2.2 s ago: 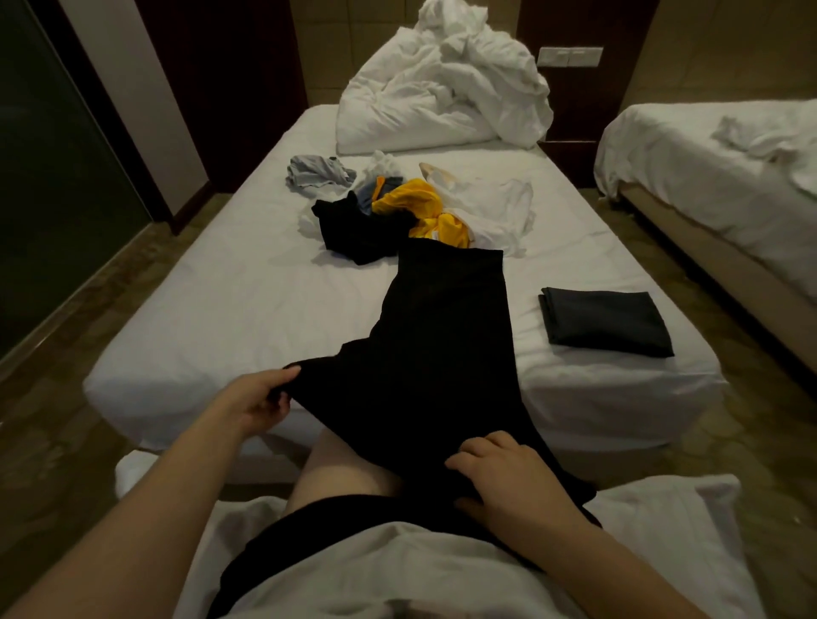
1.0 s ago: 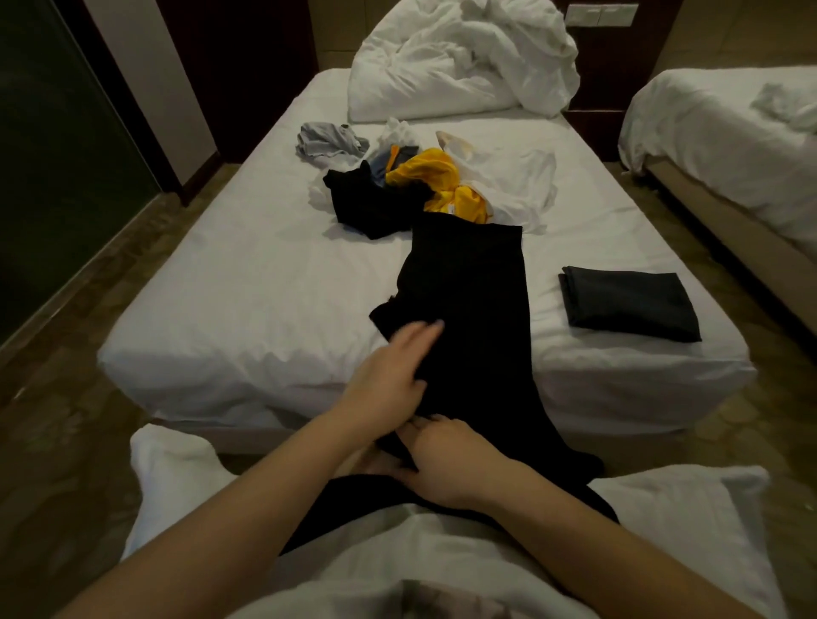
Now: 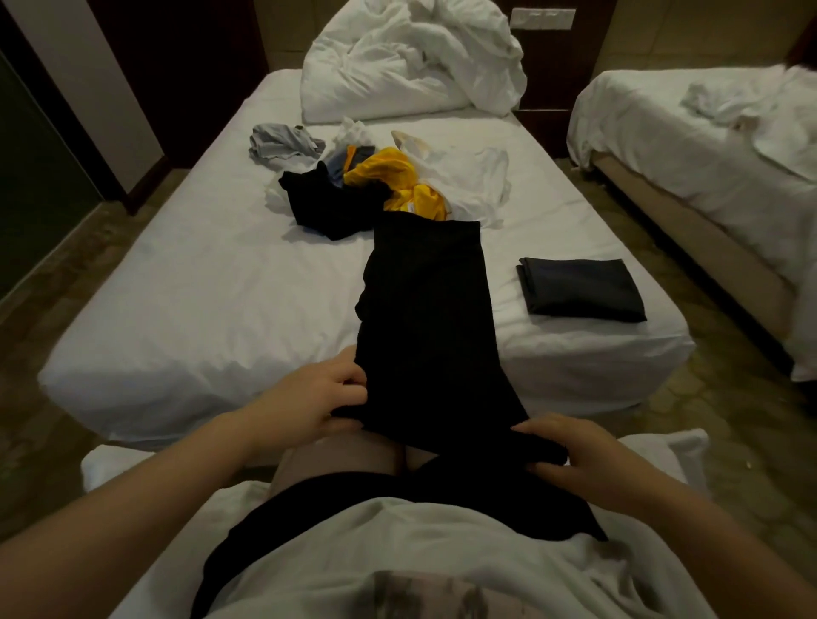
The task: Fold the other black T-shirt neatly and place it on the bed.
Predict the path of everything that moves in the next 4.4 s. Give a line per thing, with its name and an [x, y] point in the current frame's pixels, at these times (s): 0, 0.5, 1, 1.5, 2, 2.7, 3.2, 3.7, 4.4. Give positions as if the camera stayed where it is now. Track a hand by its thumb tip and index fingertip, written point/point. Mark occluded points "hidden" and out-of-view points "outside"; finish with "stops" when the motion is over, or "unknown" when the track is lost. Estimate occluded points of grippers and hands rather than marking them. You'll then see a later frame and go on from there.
plain black T-shirt: [429, 338] [423, 345] [435, 339] [414, 390] [417, 383] [425, 327] [424, 331] [423, 339] [430, 326]
left hand: [366, 418]/[362, 412] [383, 396]/[402, 376] [402, 209]/[405, 220] [387, 229]/[402, 242] [387, 225]/[401, 235] [370, 288]/[379, 290] [362, 312]/[351, 308] [355, 350]/[368, 318] [369, 230]/[366, 231]
right hand: [519, 463]/[497, 432] [536, 384]/[527, 371] [503, 202]/[504, 190] [470, 240]/[470, 236] [471, 229]/[482, 236] [478, 312]/[487, 309] [486, 331]/[499, 319] [498, 361]/[490, 345] [506, 244]/[503, 248]

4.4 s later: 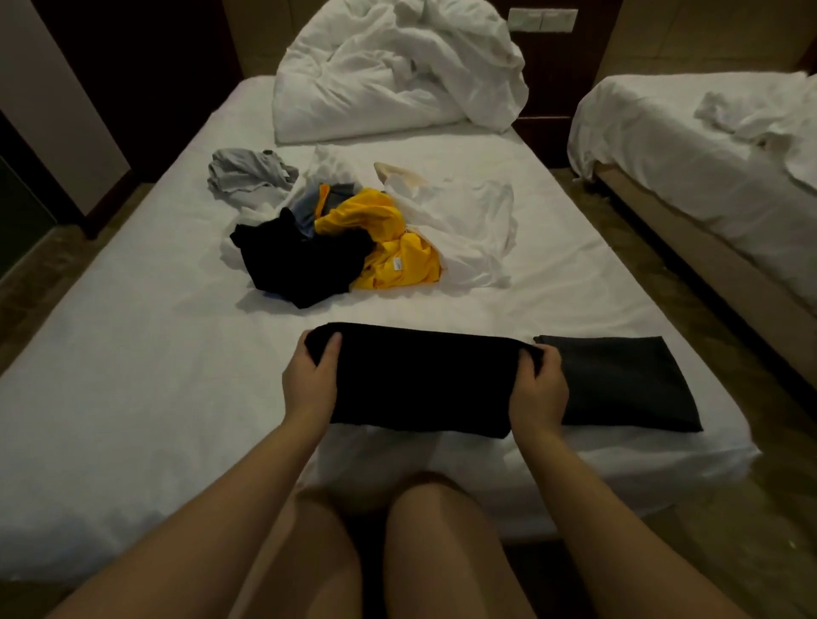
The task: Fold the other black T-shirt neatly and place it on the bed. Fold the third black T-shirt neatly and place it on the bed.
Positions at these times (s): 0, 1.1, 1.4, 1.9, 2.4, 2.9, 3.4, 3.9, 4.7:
plain black T-shirt: [424, 380] [417, 376] [508, 357] [601, 377] [604, 373] [564, 346] stops
black T-shirt with smiley print: [299, 260] [299, 260] [299, 260] [299, 260] [299, 260] [299, 260] [299, 260] [299, 255] [254, 144]
left hand: [334, 332]/[332, 328] [370, 361]/[346, 324] [466, 352]/[450, 305] [574, 376]/[540, 333] [575, 373]/[536, 336] [432, 312]/[400, 279] [301, 299]/[271, 273] [308, 289]/[278, 257] outside
right hand: [525, 348]/[520, 350] [466, 367]/[473, 346] [570, 354]/[575, 320] [655, 364]/[661, 338] [671, 364]/[683, 342] [488, 302]/[490, 282] [327, 291]/[331, 262] [320, 266]/[320, 264] outside

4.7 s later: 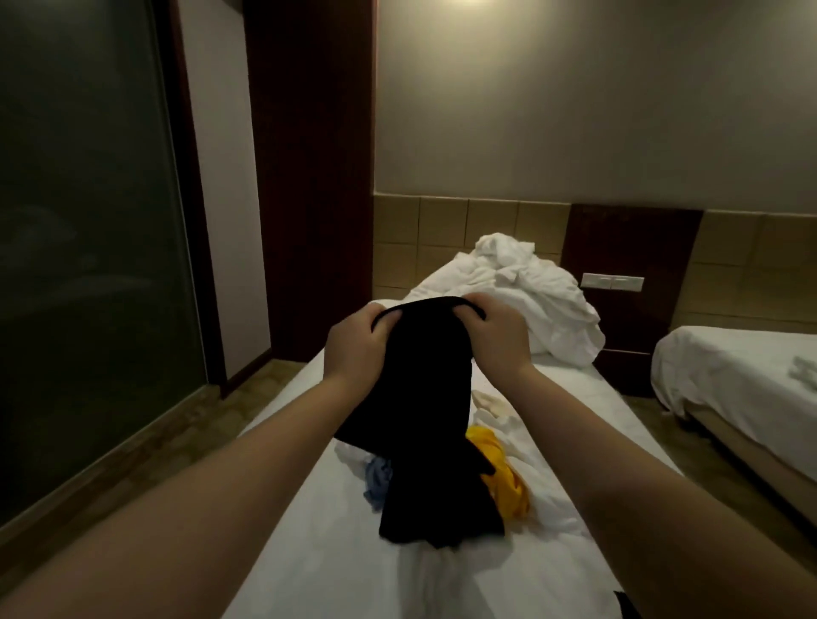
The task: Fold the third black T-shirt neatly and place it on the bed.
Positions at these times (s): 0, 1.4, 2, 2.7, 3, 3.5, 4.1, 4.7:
black T-shirt with smiley print: [424, 415] [461, 522] [466, 550] [429, 478] [501, 478] [488, 476] [483, 484] [446, 475]
left hand: [396, 307]/[401, 322] [443, 270]/[474, 252] [423, 313]/[458, 305] [448, 250]/[487, 258] [506, 278]/[518, 282] [466, 272]/[465, 281] [403, 333]/[403, 308] [372, 264]/[383, 248]
right hand: [457, 301]/[448, 305] [444, 270]/[433, 248] [455, 320]/[455, 310] [490, 294]/[479, 309] [504, 245]/[506, 256] [517, 226]/[512, 238] [562, 250]/[557, 262] [577, 220]/[569, 231]

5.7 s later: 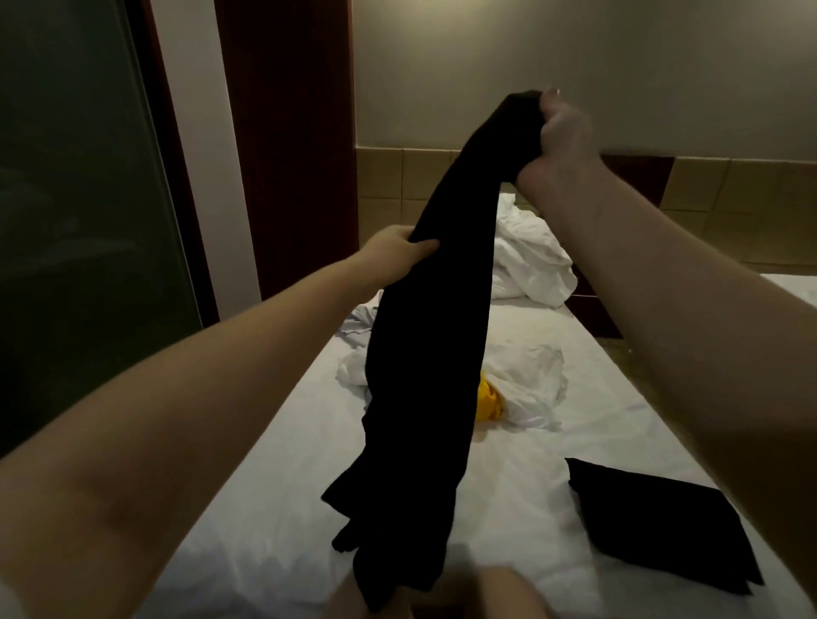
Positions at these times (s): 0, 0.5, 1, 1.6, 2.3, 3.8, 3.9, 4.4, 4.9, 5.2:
black T-shirt with smiley print: [428, 357] [438, 376] [481, 408] [473, 417] [442, 399] [487, 328] [495, 322] [484, 308] [478, 285] [461, 343]
left hand: [434, 239]/[440, 242] [422, 187]/[421, 205] [475, 291]/[493, 241] [425, 246]/[442, 252] [372, 223]/[379, 232] [354, 173]/[356, 213] [334, 164]/[342, 192] [354, 81]/[365, 107] outside/[323, 9] [345, 134]/[353, 158]
right hand: [541, 90]/[513, 97] [424, 333]/[436, 298] [458, 236]/[445, 251] [495, 314]/[482, 289] [544, 315]/[534, 311] [607, 96]/[605, 106] [617, 86]/[613, 108] [659, 71]/[651, 87] outside [636, 154]/[627, 171]

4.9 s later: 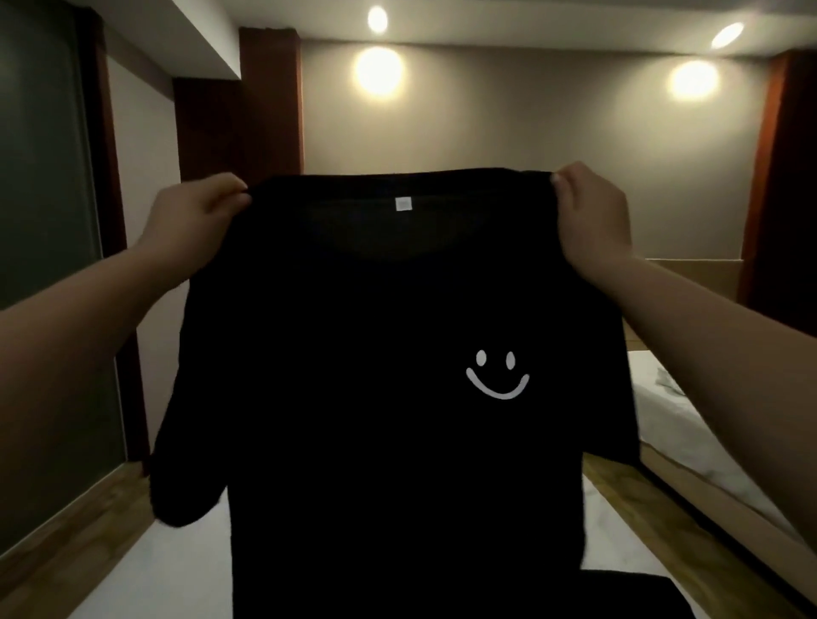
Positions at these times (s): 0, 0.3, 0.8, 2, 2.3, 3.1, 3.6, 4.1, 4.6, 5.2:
black T-shirt with smiley print: [402, 402] [394, 456] [387, 482] [378, 588] [370, 589] [358, 555] [365, 545] [396, 362] [431, 341] [459, 385]
left hand: [250, 189]/[265, 199] [283, 280]/[291, 298] [295, 319]/[308, 331] [387, 431]/[396, 439] [368, 439]/[388, 451] [356, 428]/[381, 425] [380, 394]/[366, 386] [377, 239]/[371, 254] [406, 285]/[414, 284] [372, 322]/[382, 328]
right hand: [562, 169]/[555, 180] [518, 286]/[516, 296] [492, 321]/[490, 333] [391, 435]/[368, 434] [380, 458]/[359, 441] [362, 431]/[371, 421] [373, 368]/[381, 365] [399, 155]/[408, 148] [426, 166]/[434, 165] [475, 257]/[469, 240]

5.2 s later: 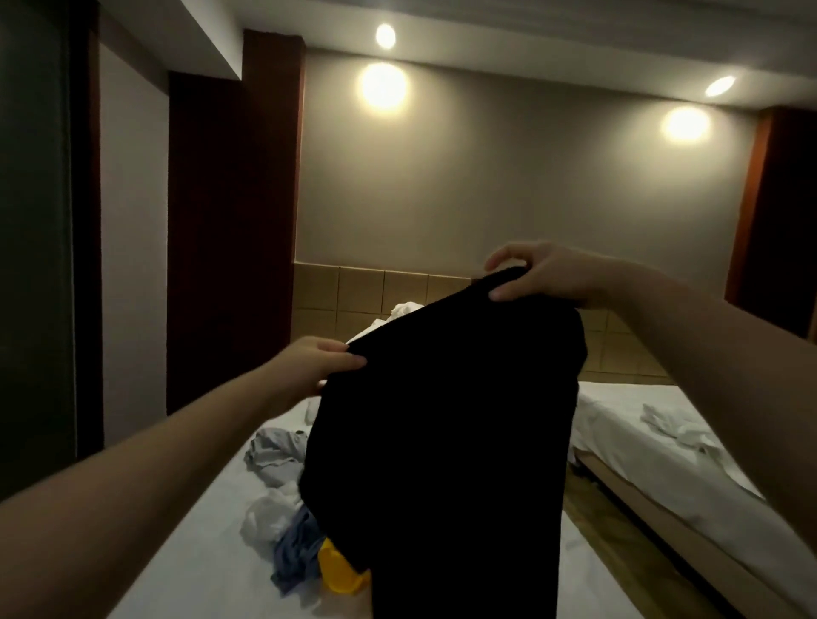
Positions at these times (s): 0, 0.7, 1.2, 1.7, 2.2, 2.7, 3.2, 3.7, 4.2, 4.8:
black T-shirt with smiley print: [460, 447] [462, 466] [509, 547] [458, 502] [467, 492] [483, 470] [482, 479] [486, 497] [478, 526] [494, 548]
left hand: [361, 361]/[373, 369] [361, 405]/[344, 425] [319, 402]/[306, 437] [275, 324]/[259, 358] [246, 502]/[305, 438] [300, 468]/[322, 458] [315, 538]/[342, 480] [303, 555]/[326, 522] [349, 558]/[358, 465] [418, 452]/[430, 453]
right hand: [486, 297]/[479, 275] [504, 264]/[499, 257] [566, 367]/[542, 326] [576, 219]/[560, 213] [575, 217]/[550, 211] [584, 212]/[570, 211] [565, 232]/[562, 248] [569, 255]/[557, 256] [495, 331]/[502, 334] [507, 368]/[501, 366]

